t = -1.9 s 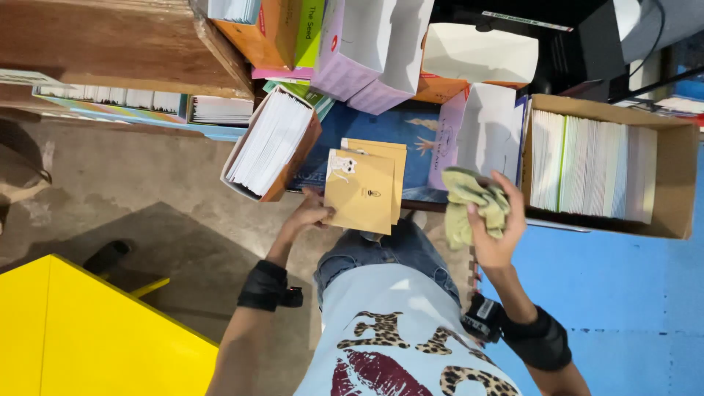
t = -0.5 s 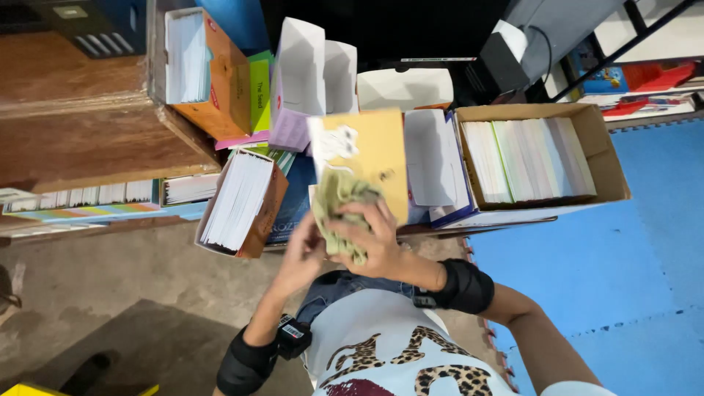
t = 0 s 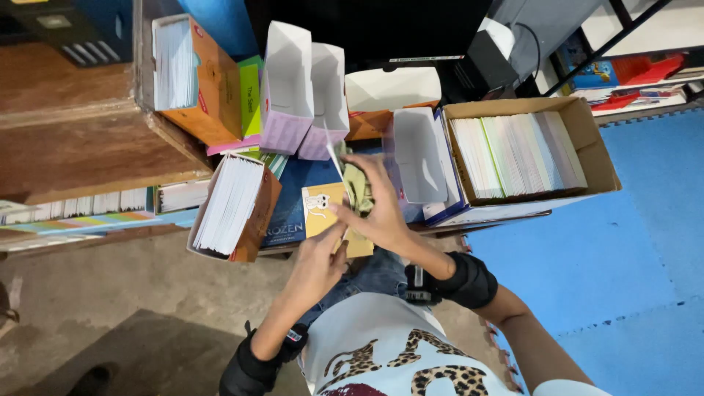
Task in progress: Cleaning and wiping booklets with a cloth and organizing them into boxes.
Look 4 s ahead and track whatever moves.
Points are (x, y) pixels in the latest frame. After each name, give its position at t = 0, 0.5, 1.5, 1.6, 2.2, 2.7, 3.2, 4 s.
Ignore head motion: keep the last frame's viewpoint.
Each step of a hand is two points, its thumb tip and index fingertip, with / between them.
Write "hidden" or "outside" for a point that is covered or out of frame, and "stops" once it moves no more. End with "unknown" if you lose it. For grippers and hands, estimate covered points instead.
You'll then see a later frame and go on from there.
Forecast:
crumpled green cloth: (357, 185) (415, 177) (347, 219) (351, 229) (488, 193) (488, 201) (456, 194) (457, 192)
yellow 'The Best Pet' booklet: (342, 181) (343, 200) (371, 218) (356, 202) (434, 162) (437, 160) (438, 165) (455, 143)
left hand: (344, 248)/(350, 215) (303, 223)/(297, 190) (324, 254)/(328, 217) (316, 234)/(323, 200) (411, 173)/(431, 181) (433, 167)/(442, 171) (440, 172)/(440, 170) (453, 157)/(457, 161)
right hand: (340, 201)/(349, 157) (381, 185)/(396, 153) (337, 248)/(338, 218) (346, 259)/(337, 234) (491, 204)/(480, 180) (454, 202)/(446, 176) (458, 199)/(449, 171) (460, 200)/(450, 171)

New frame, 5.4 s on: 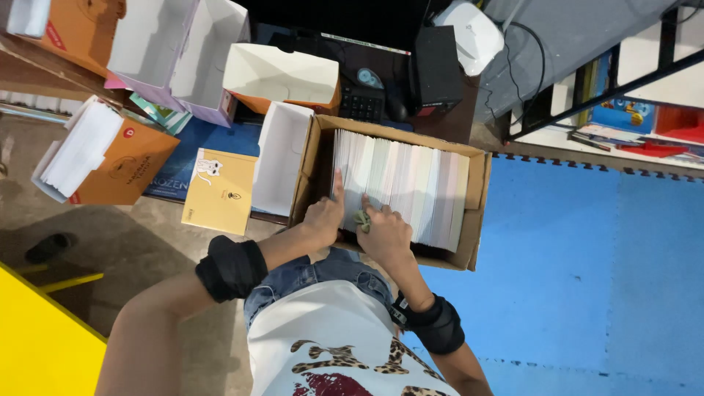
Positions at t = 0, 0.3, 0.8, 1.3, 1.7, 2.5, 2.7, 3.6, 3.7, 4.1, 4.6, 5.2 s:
crumpled green cloth: (363, 220) (363, 221) (379, 227) (364, 232) (290, 220) (221, 169) (161, 195) (270, 204) (265, 204) (149, 199) (182, 212) (331, 210)
yellow 'The Best Pet' booklet: (220, 191) (220, 191) (220, 191) (252, 196) (259, 201) (188, 211) (213, 178) (194, 194) (197, 198) (223, 187) (227, 214) (243, 196)
left hand: (334, 233)/(335, 172) (326, 232)/(337, 173) (336, 233)/(342, 173) (242, 201)/(207, 178) (241, 212)/(229, 195) (145, 211)/(183, 189) (161, 205)/(193, 182) (160, 199)/(132, 155) (165, 208)/(179, 175) (174, 232)/(198, 200) (170, 247)/(194, 214) (181, 195)/(221, 177)
right hand: (361, 229)/(364, 197) (362, 231)/(365, 199) (370, 237)/(375, 216) (359, 228)/(361, 203) (284, 220)/(290, 190) (208, 194)/(201, 162) (155, 222)/(144, 184) (240, 193)/(261, 170) (234, 194)/(257, 169) (136, 213)/(135, 186) (179, 215)/(181, 191) (312, 202)/(318, 178)

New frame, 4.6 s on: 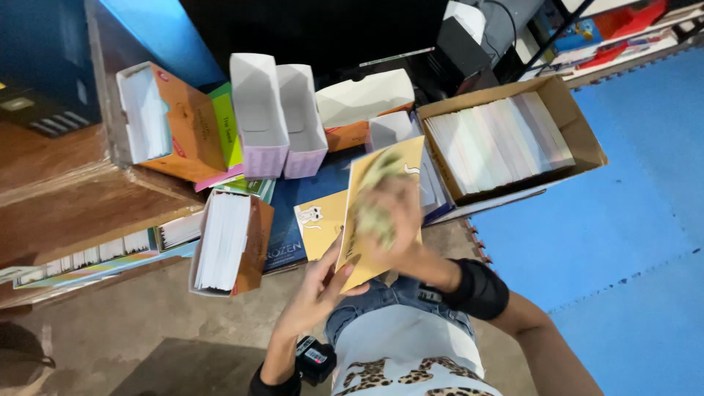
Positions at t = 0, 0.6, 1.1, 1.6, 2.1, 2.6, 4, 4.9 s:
crumpled green cloth: (380, 204) (500, 134) (542, 148) (470, 167) (459, 175) (452, 181) (428, 192) (347, 230)
yellow 'The Best Pet' booklet: (382, 211) (423, 162) (489, 107) (431, 144) (411, 145) (400, 162) hidden hidden
yellow 'The Best Pet' booklet: (323, 228) (323, 228) (323, 228) (323, 228) (323, 228) (323, 228) (333, 225) (357, 181)
left hand: (347, 269)/(347, 231) (356, 201)/(386, 165) (460, 74)/(434, 107) (415, 118)/(409, 138) (407, 147)/(404, 154) (405, 175)/(380, 150) (317, 252)/(305, 253) (326, 239)/(318, 211)
right hand: (372, 212)/(376, 183) (475, 142)/(477, 114) (522, 143)/(530, 133) (455, 170)/(453, 157) (451, 184)/(443, 164) (447, 191)/(439, 170) (421, 202)/(419, 178) (347, 250)/(328, 231)

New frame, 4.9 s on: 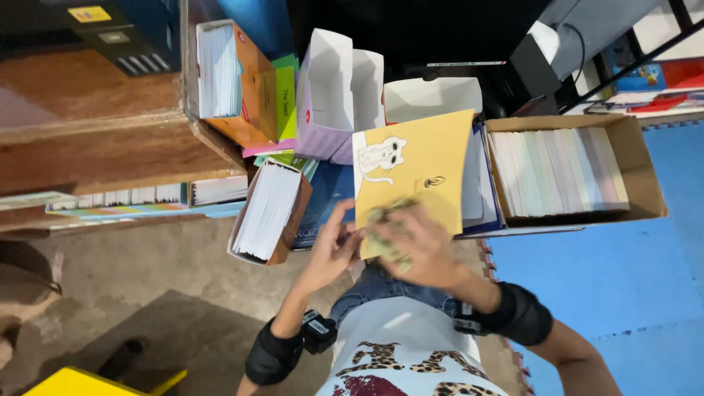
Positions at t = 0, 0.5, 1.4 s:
crumpled green cloth: (391, 229) (362, 224) (437, 223)
yellow 'The Best Pet' booklet: (412, 181) (397, 165) (374, 203)
left hand: (363, 232)/(360, 203) (338, 238)/(342, 199) (321, 212)/(297, 169)
right hand: (385, 248)/(374, 226) (352, 242)/(350, 215) (406, 225)/(416, 192)

